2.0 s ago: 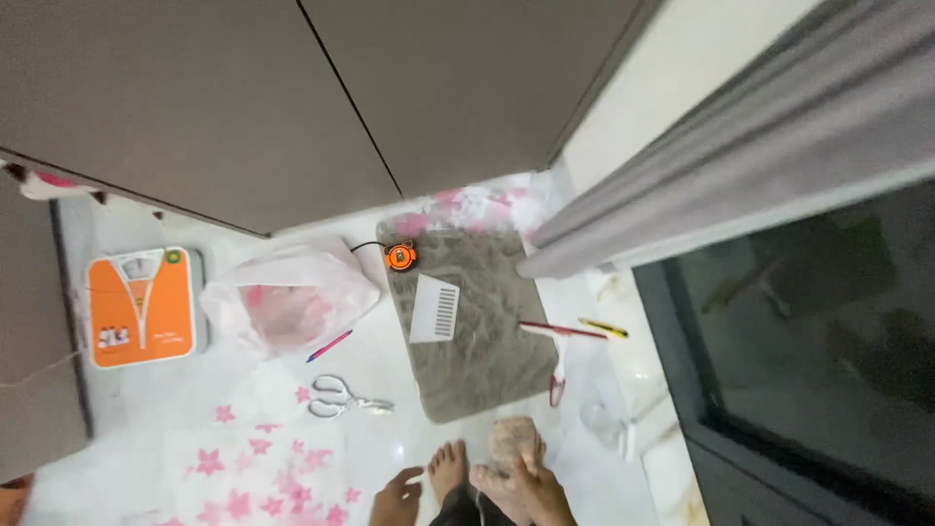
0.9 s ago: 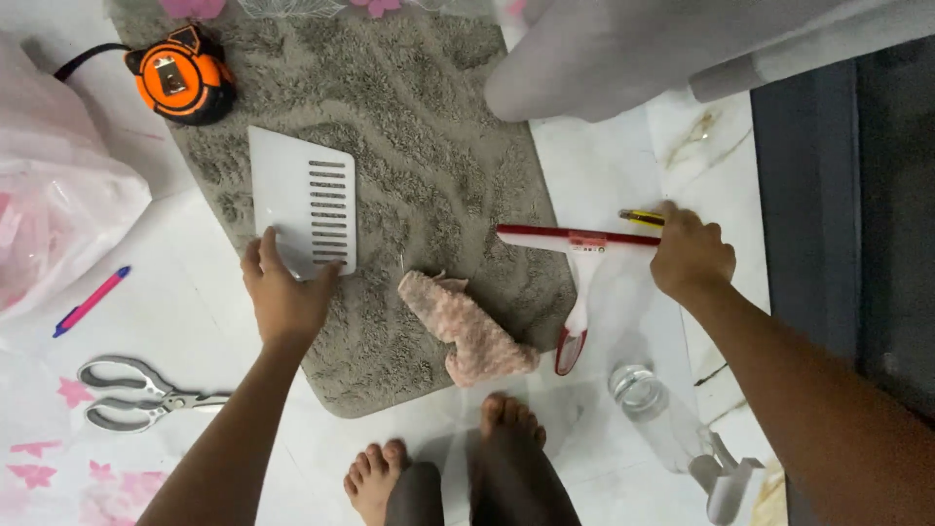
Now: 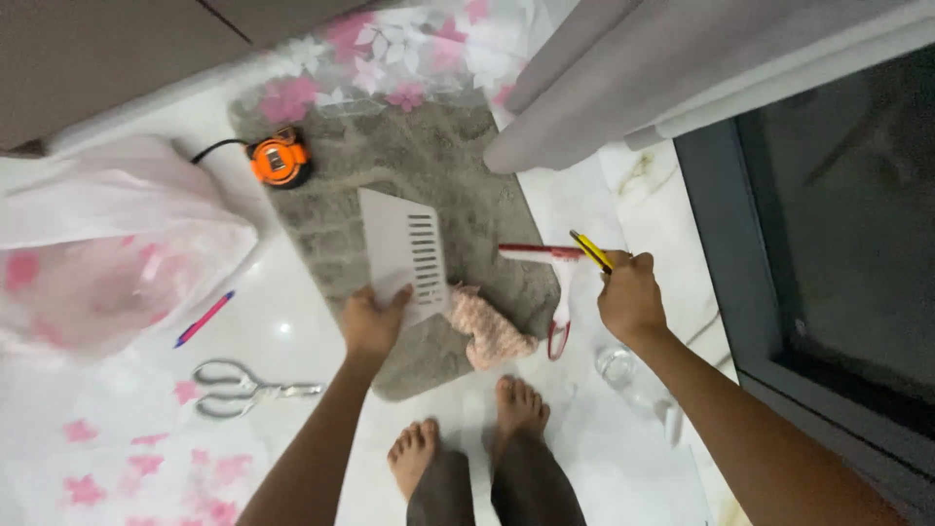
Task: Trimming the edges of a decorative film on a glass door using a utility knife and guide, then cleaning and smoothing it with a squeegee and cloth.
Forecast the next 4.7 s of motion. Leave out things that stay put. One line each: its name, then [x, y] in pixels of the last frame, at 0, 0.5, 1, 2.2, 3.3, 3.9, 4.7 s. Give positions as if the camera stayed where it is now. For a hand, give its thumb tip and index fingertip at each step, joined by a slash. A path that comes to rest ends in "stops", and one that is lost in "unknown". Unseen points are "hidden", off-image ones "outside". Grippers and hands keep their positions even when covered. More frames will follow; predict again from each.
white slotted plastic scraper: [403, 256] [165, 410] hidden hidden hidden hidden hidden
yellow utility knife: [598, 256] [650, 407] hidden hidden hidden hidden hidden
left hand: [414, 283]/[397, 288] [158, 480]/[251, 425] unknown
right hand: [610, 271]/[615, 255] [644, 446]/[636, 405] unknown

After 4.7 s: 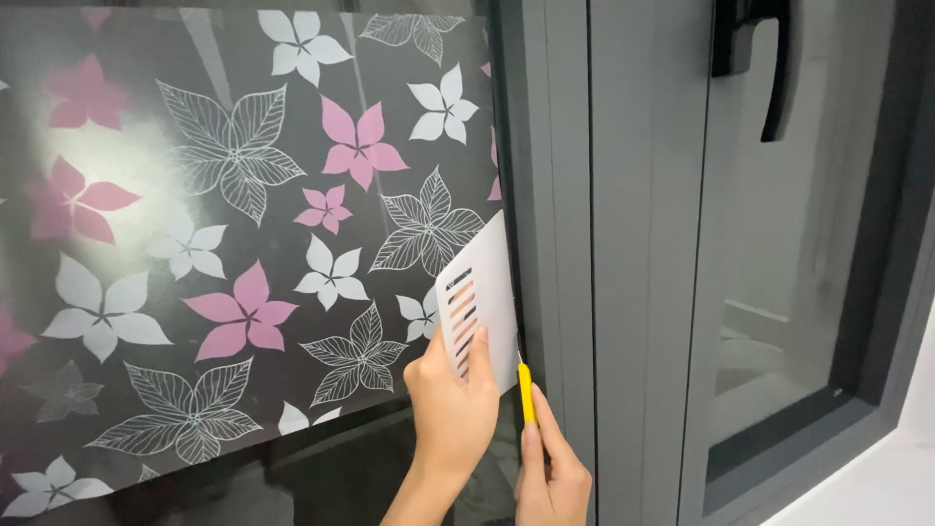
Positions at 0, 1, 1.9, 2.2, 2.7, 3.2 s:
white slotted plastic scraper: [478, 304] [490, 302] [488, 306] [490, 306] [487, 313] [516, 518]
yellow utility knife: [527, 400] [534, 427] [532, 397] [529, 400] [539, 430] outside
left hand: [479, 331]/[488, 328] [490, 334]/[499, 317] [489, 340]/[494, 330] [492, 339]/[498, 322] [489, 342]/[490, 318] outside/[501, 514]
right hand: [531, 428]/[534, 387] [543, 453]/[540, 417] [542, 428]/[539, 385] [537, 432]/[535, 389] [551, 454]/[544, 418] outside/[576, 521]

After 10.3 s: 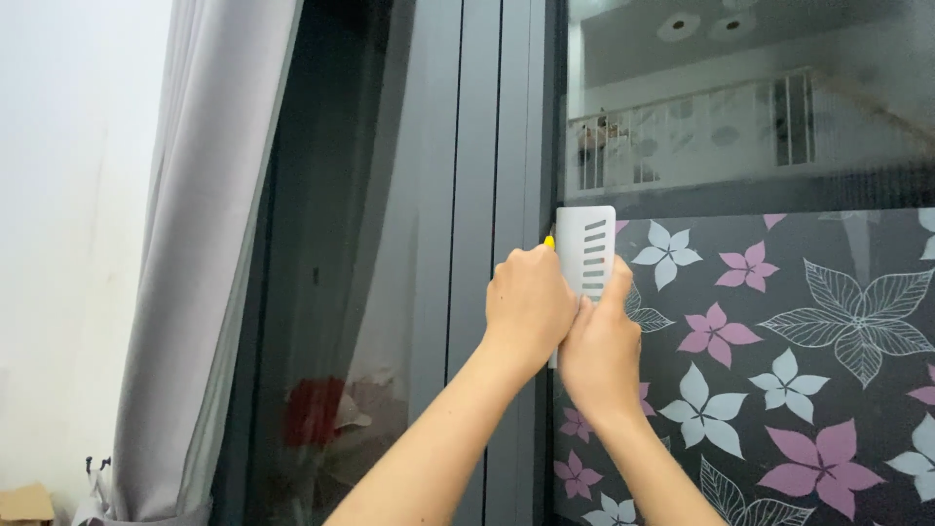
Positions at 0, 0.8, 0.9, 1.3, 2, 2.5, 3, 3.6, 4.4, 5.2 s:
white slotted plastic scraper: [584, 270] [581, 291] [583, 297] [581, 314] [578, 355] [616, 302] [582, 273] [579, 287] [579, 345] [603, 303]
yellow utility knife: [549, 244] [546, 289] [545, 295] [545, 319] [544, 375] [549, 285] [554, 248] [555, 275] [555, 344] [550, 290]
left hand: [544, 280]/[545, 285] [535, 331]/[538, 319] [533, 338]/[537, 326] [531, 362]/[530, 360] [536, 416]/[532, 432] [534, 309]/[534, 305] [553, 293]/[554, 298] [577, 311]/[557, 329] [575, 375]/[554, 404] [546, 310]/[550, 288]
right hand: [584, 299]/[603, 258] [586, 333]/[604, 280] [587, 339]/[605, 286] [586, 362]/[600, 306] [582, 420]/[596, 359] [624, 334]/[636, 289] [570, 328]/[601, 285] [569, 362]/[603, 300] [562, 432]/[601, 367] [610, 336]/[624, 302]

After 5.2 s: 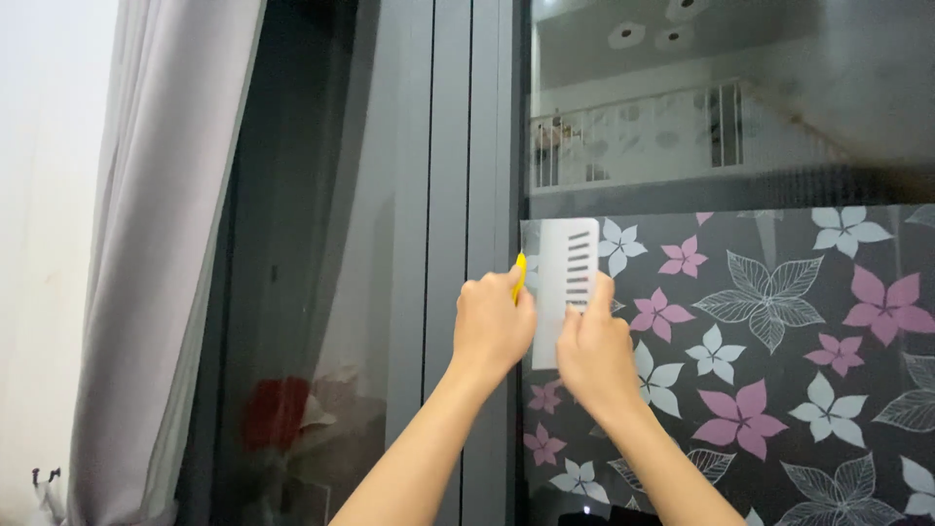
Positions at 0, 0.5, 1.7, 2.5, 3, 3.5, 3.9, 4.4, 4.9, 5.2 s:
white slotted plastic scraper: [564, 288] [548, 254] [599, 354] [718, 330] [714, 349] [699, 356] [655, 443] outside outside outside
yellow utility knife: [519, 278] [521, 246] hidden [748, 342] [745, 358] [740, 369] [691, 455] outside outside outside
left hand: [516, 295]/[518, 276] [524, 281]/[518, 259] [556, 348]/[553, 327] [538, 317]/[566, 294] [518, 267]/[541, 269] [543, 422]/[543, 428] outside outside outside outside
right hand: [570, 316]/[582, 286] [555, 298]/[562, 265] [623, 374]/[602, 365] [753, 342]/[732, 332] [755, 358]/[730, 345] [744, 364]/[724, 354] [689, 464]/[677, 440] outside outside outside

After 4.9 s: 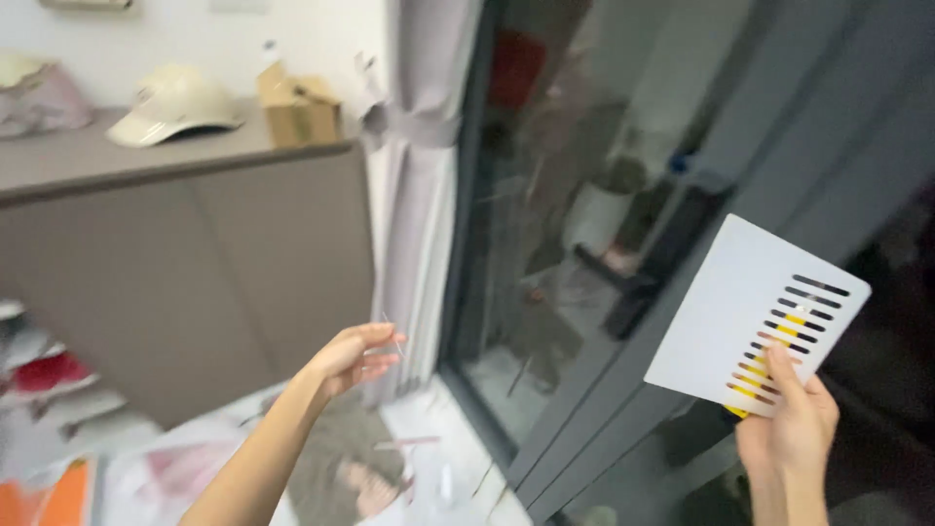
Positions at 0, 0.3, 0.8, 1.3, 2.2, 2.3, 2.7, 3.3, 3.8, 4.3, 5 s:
white slotted plastic scraper: [757, 319] [544, 354] [468, 396] [456, 403] [761, 299] outside outside outside outside outside outside
yellow utility knife: [765, 362] [555, 388] [477, 431] [467, 432] [628, 281] [639, 251] [744, 215] outside outside outside outside
thin strip of trimmed film: [397, 348] [265, 416] hidden hidden hidden hidden hidden hidden hidden hidden hidden
left hand: [390, 331]/[393, 329] [257, 392]/[263, 388] [122, 475]/[106, 468] [289, 439]/[299, 425] [612, 245]/[638, 248] [646, 231]/[664, 224] [789, 188]/[809, 181] outside outside outside outside
right hand: [768, 351]/[771, 336] [555, 367]/[560, 361] [474, 406]/[484, 407] [462, 414]/[470, 410] [758, 319]/[760, 324] outside outside outside outside outside unknown

